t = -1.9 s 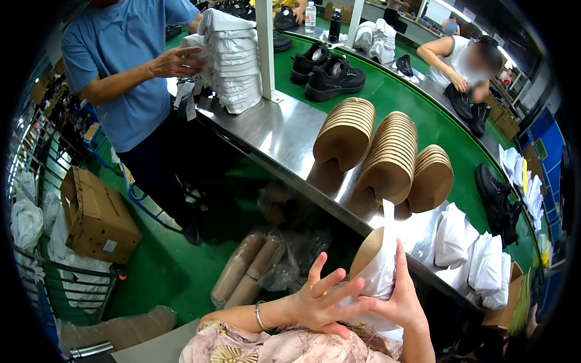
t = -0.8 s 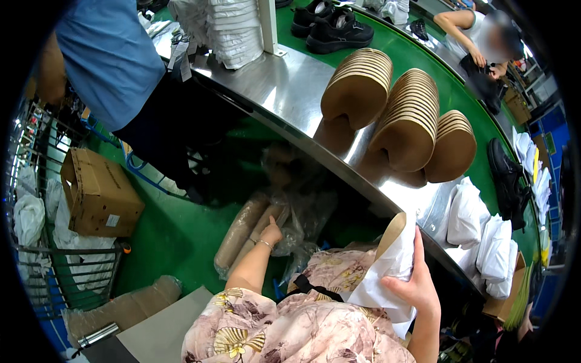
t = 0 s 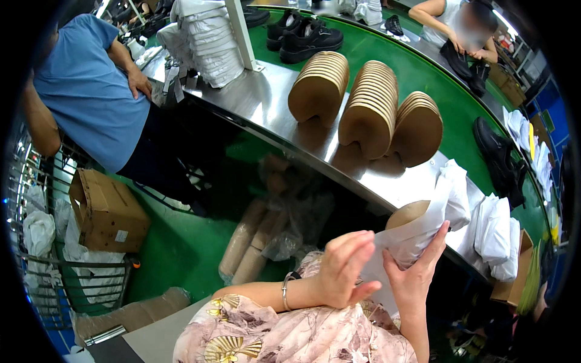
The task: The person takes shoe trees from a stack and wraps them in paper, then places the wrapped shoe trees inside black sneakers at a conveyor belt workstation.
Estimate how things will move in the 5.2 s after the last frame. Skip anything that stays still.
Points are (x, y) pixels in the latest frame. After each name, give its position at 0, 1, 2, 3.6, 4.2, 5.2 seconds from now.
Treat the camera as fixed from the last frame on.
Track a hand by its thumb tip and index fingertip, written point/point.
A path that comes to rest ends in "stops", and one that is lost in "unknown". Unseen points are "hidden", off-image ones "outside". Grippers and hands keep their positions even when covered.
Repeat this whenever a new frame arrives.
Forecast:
shoe tree wrapped in white paper: (410, 234) (433, 231) (369, 241) (378, 242) (420, 237) (432, 235)
left hand: (381, 285)/(370, 236) (409, 251)/(405, 212) (346, 224)/(361, 222) (361, 239)/(374, 230) (280, 246)/(271, 238) (384, 278)/(392, 237)
right hand: (390, 258)/(446, 222) (407, 257)/(463, 216) (364, 270)/(404, 216) (368, 269)/(406, 217) (408, 259)/(453, 205) (409, 252)/(476, 230)

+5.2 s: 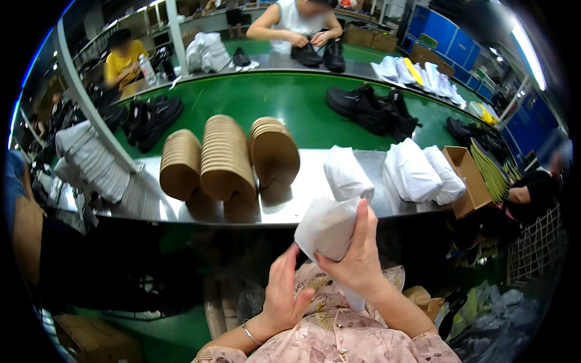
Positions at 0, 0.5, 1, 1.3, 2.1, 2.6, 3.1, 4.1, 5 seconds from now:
shoe tree wrapped in white paper: (329, 231) (384, 222) (423, 180) (439, 134) (405, 110) (403, 106) (393, 107) (382, 97) (410, 95)
left hand: (311, 289)/(294, 255) (370, 234)/(372, 217) (417, 194)/(418, 187) (443, 145)/(436, 145) (398, 105)/(409, 120) (388, 96)/(407, 111) (383, 104)/(398, 116) (381, 104)/(379, 111) (377, 69)/(384, 82)
right hand: (322, 255)/(365, 201) (415, 222)/(405, 201) (440, 183)/(430, 175) (463, 185)/(450, 158) (418, 148)/(418, 140) (417, 144)/(413, 131) (408, 148)/(404, 135) (385, 125)/(401, 116) (413, 111)/(427, 104)

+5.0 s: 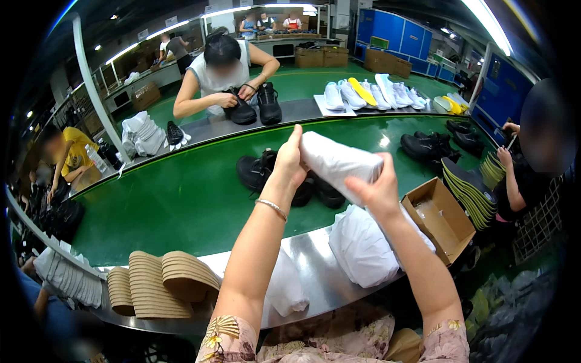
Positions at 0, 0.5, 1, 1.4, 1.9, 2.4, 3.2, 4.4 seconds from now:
shoe tree wrapped in white paper: (340, 165) (326, 165) (304, 164) (306, 166) (304, 166) stops
shoe tree wrapped in white paper: (286, 283) (286, 283) (286, 283) (286, 283) (286, 283) (286, 283) (281, 264) (292, 186)
black sneaker: (325, 189) (323, 184) (318, 182) (321, 182) (320, 182) (287, 162) stops
left hand: (301, 127)/(315, 140) (310, 156)/(300, 150) (304, 153)/(304, 152) (308, 154)/(307, 155) (303, 153)/(302, 152) (298, 140)/(281, 131) (267, 270)/(257, 264) (254, 179)/(252, 182)
right hand: (352, 180)/(372, 160) (336, 170)/(343, 152) (312, 180)/(315, 163) (313, 178)/(317, 164) (308, 171)/(308, 161) (346, 170)/(340, 159) (280, 290)/(312, 263) (301, 200)/(319, 180)

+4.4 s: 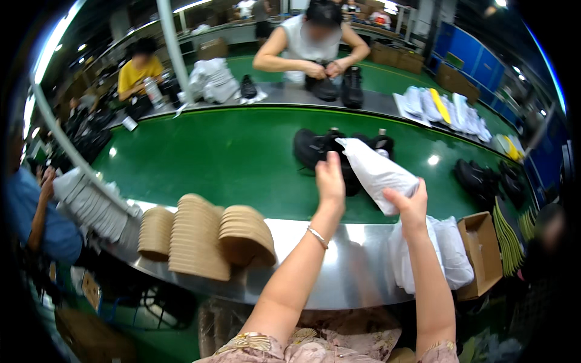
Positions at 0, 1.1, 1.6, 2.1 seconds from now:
shoe tree wrapped in white paper: (379, 175) (332, 156) (324, 155) (327, 156)
black sneaker: (377, 147) (377, 147) (377, 147) (364, 172)
black sneaker: (318, 152) (333, 176) (329, 177) (327, 175)
left hand: (337, 155)/(331, 158) (326, 142)/(325, 140) (323, 139)/(325, 141) (322, 137)/(315, 138)
right hand: (385, 191)/(402, 178) (334, 172)/(340, 153) (325, 166)/(331, 158) (359, 150)/(361, 138)

